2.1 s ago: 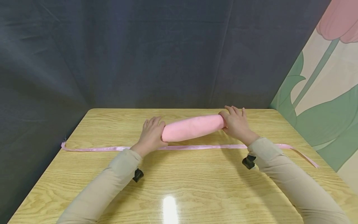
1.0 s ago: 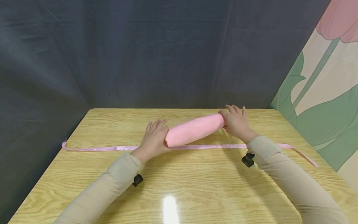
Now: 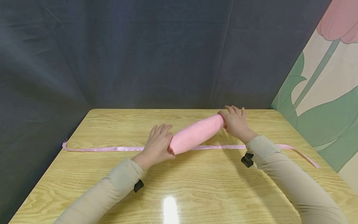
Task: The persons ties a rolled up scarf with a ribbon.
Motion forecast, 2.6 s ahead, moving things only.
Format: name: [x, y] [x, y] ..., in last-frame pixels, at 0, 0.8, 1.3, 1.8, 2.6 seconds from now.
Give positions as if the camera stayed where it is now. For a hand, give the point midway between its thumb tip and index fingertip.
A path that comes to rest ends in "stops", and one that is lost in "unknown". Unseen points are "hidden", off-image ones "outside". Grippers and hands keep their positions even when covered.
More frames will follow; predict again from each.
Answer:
rolled pink scarf: [197, 133] [197, 136] [198, 137] [198, 139] [199, 141]
left hand: [177, 149] [181, 152] [184, 155] [186, 157] [189, 160]
right hand: [226, 121] [226, 119] [224, 118] [222, 117] [218, 118]

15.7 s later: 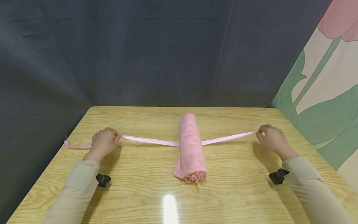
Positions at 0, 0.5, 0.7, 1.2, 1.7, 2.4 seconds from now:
left hand: [123, 138] [123, 133] [124, 131] [125, 125] [127, 121] [131, 116]
right hand: [262, 134] [263, 127] [262, 125] [261, 121] [259, 118] [255, 113]

